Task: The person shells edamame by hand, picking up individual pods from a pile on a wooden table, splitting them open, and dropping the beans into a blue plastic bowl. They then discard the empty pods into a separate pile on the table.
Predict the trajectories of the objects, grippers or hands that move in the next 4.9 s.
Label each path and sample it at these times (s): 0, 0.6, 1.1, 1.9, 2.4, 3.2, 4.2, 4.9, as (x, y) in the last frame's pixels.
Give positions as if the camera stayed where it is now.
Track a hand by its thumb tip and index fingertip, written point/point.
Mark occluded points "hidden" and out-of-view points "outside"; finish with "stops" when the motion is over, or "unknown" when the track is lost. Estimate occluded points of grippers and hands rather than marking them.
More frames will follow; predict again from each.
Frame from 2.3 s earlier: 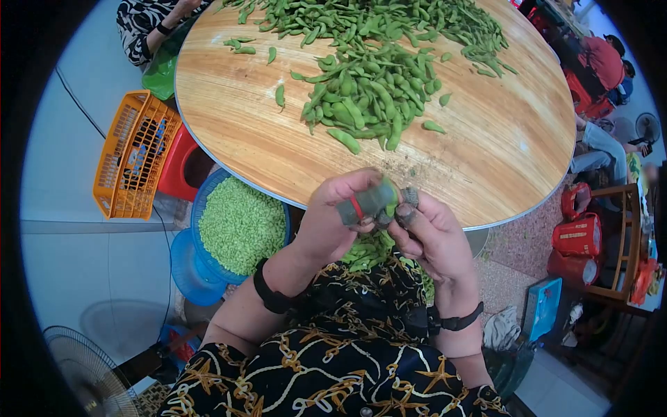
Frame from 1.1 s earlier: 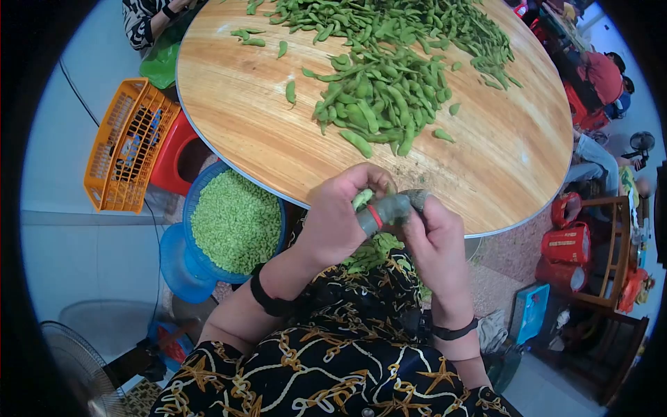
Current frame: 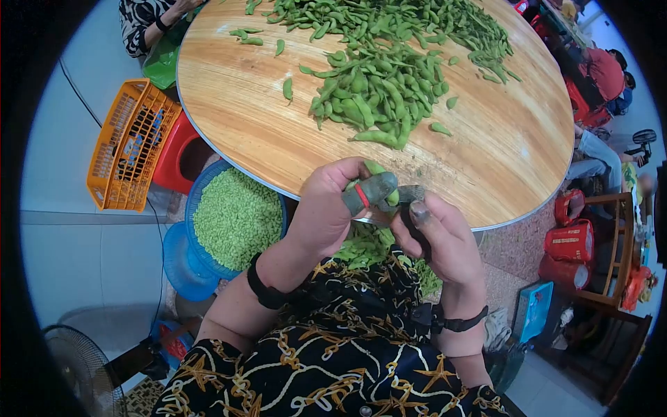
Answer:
plump green edamame pod: (382, 180) (386, 187) (383, 170) (398, 172) (416, 171) hidden (369, 184) hidden
long green edamame pod: (373, 137) (373, 137) (373, 137) (373, 137) (373, 137) (373, 137) (373, 137) (405, 178)
left hand: (382, 193)/(385, 184) (403, 201)/(394, 184) (389, 188)/(390, 156) (391, 179)/(405, 161) (383, 173)/(392, 164) (382, 179)/(393, 162) (360, 192)/(370, 177) (388, 159)/(396, 153)
right hand: (416, 200)/(401, 223) (405, 205)/(400, 218) (396, 196)/(398, 198) (398, 185)/(406, 182) (418, 171)/(419, 171) (395, 182)/(407, 179) (394, 154)/(401, 136) (426, 187)/(413, 208)

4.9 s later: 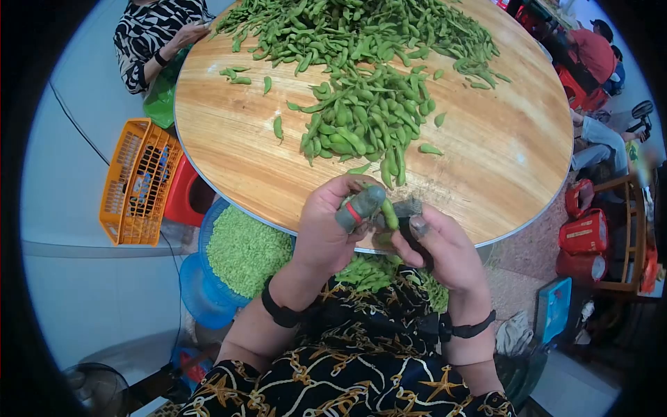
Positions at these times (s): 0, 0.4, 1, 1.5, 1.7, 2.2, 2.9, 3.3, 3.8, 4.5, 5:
long green edamame pod: (389, 212) (393, 210) (391, 199) (385, 180) (386, 184) (382, 180) (392, 199) (405, 212) hidden hidden hidden
small green edamame pod: (359, 169) (359, 169) (359, 169) (359, 169) (359, 169) (359, 169) (359, 169) (359, 169) (359, 169) (379, 206) (390, 220)
handful of shelled beans: hidden (350, 200) hidden hidden hidden hidden hidden hidden (231, 220) hidden hidden
left hand: (370, 195)/(379, 187) (389, 194)/(384, 193) (389, 198)/(398, 192) (382, 187)/(389, 167) (382, 196)/(390, 165) (369, 189)/(372, 155) (389, 203)/(400, 175) (394, 218)/(408, 187) (236, 213)/(237, 203) (353, 236)/(370, 206) (385, 223)/(387, 216)
right hand: (411, 216)/(401, 238) (413, 214)/(404, 236) (405, 211)/(399, 224) (396, 199)/(402, 202) (388, 202)/(397, 205) (393, 181)/(393, 176) (401, 188)/(399, 191) (413, 184)/(407, 198) (391, 232)/(389, 237) (382, 209)/(375, 214) (403, 233)/(388, 245)

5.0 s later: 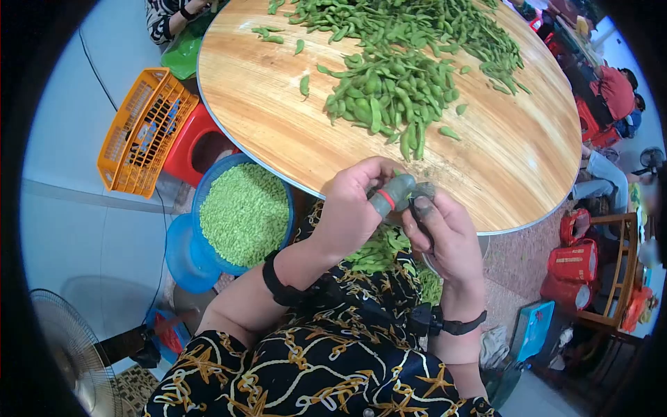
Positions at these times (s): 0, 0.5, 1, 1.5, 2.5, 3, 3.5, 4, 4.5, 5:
small green edamame pod: (405, 188) (422, 151) (391, 241) hidden hidden hidden hidden hidden hidden hidden
slender green edamame pod: (420, 142) (420, 142) (420, 142) (422, 128) (397, 159) (404, 163) (399, 202) (418, 186) hidden hidden
short green edamame pod: hidden hidden hidden hidden (406, 142) (406, 142) (406, 142) (406, 142) (423, 151) (399, 176)
left hand: (405, 184)/(407, 178) (423, 170)/(429, 153) (373, 231)/(392, 226) (396, 174)/(400, 145) (410, 175)/(407, 156) (399, 176)/(414, 139) (407, 194)/(421, 171) (384, 150)/(389, 144) (390, 147)/(404, 130) (387, 158)/(387, 150)
right hand: (421, 198)/(404, 209) (440, 165)/(429, 173) (408, 229)/(418, 223) (430, 150)/(429, 148) (417, 176)/(411, 187) (416, 160)/(419, 156) (422, 162)/(416, 163) (440, 165)/(431, 161) (432, 148)/(431, 155) (418, 177)/(401, 199)

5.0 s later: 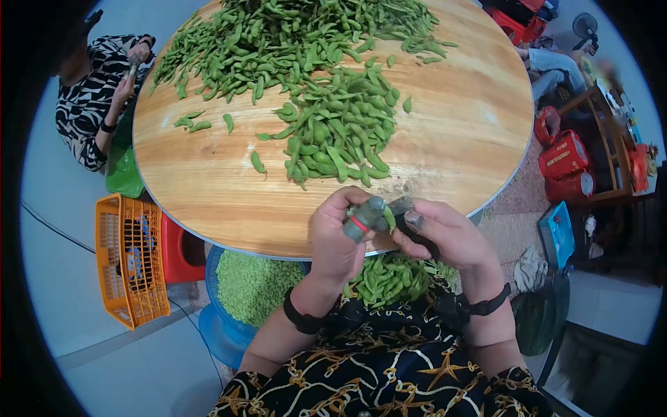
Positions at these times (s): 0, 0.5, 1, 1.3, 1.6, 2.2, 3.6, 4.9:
short green edamame pod: (389, 217) (394, 211) (399, 232) (401, 221) hidden hidden hidden hidden
green edamame pod: (376, 173) (376, 173) (376, 173) (376, 173) (376, 173) (390, 171) (397, 211) hidden
small green edamame pod: (365, 178) (365, 178) (365, 178) (365, 178) (365, 178) (365, 178) (365, 178) (394, 208)
handful of shelled beans: hidden (358, 213) (369, 226) stops
left hand: (372, 208)/(368, 201) (383, 212)/(381, 203) (393, 231)/(392, 225) (399, 218)/(390, 207) (382, 229)/(388, 217) (399, 224)/(393, 206) (397, 226)/(396, 207) (395, 220)/(394, 202)
right hand: (407, 215)/(401, 239) (402, 213)/(404, 228) (410, 225)/(400, 233) (408, 216)/(406, 230) (394, 167)/(401, 165) (406, 184)/(415, 176) (414, 215)/(405, 226) (409, 205)/(401, 210)

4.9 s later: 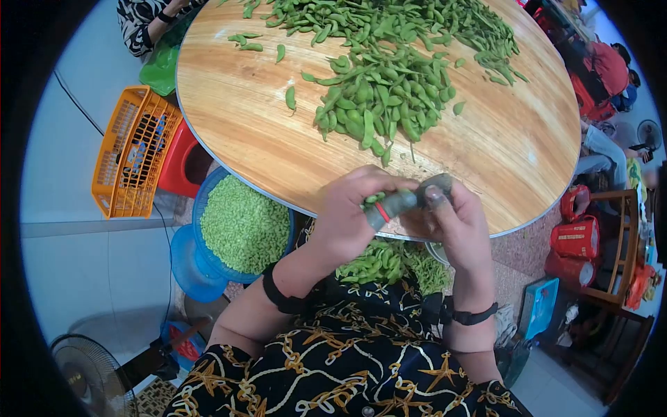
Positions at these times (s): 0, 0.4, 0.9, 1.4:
small green edamame pod: (406, 193) (406, 197) (408, 223) (396, 196)
left hand: (402, 205)/(410, 187) (398, 199)/(397, 196) (408, 223)/(408, 217) (395, 209)/(400, 191)
right hand: (424, 196)/(412, 199) (431, 207)/(412, 229) (418, 216)/(408, 227) (414, 208)/(407, 218)

